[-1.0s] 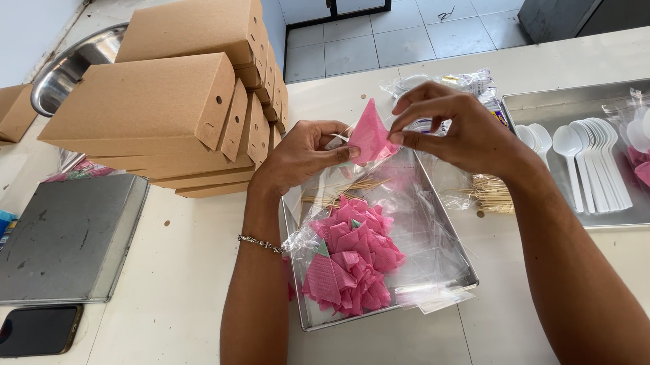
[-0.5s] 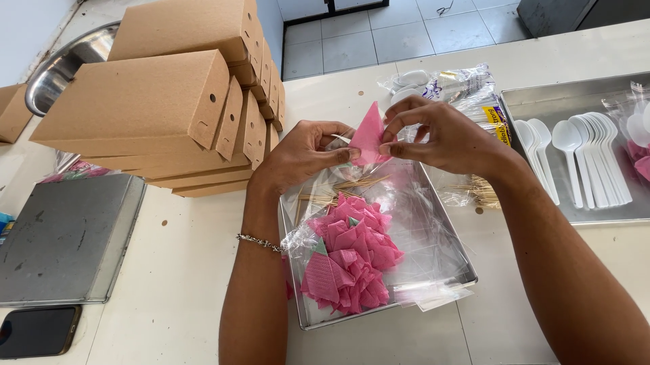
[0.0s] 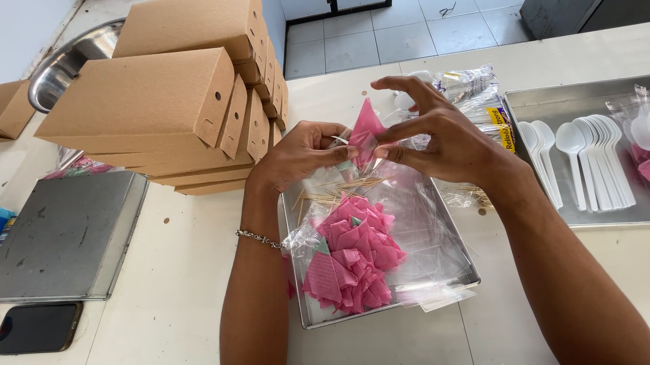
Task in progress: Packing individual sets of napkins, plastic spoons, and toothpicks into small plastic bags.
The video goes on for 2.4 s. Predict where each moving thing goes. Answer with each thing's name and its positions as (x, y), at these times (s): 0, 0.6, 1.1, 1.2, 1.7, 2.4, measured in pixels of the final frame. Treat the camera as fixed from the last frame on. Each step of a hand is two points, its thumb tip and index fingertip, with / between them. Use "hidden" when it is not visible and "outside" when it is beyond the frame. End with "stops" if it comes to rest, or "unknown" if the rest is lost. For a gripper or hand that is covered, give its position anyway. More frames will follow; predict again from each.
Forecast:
folded pink napkin: (366, 136) (354, 158) (340, 176) (339, 175) (332, 181) (330, 187)
small clear plastic bag: (349, 170) (343, 177) (335, 183) (335, 183) (330, 186) (329, 191)
left hand: (357, 154)/(365, 147) (357, 156)/(371, 155) (360, 156)/(358, 170) (361, 153)/(357, 170) (360, 154)/(366, 165) (354, 157)/(347, 179)
right hand: (380, 160)/(371, 151) (368, 175)/(361, 175) (361, 178)/(347, 178) (365, 173)/(357, 178) (364, 189)/(346, 178) (356, 191)/(340, 182)

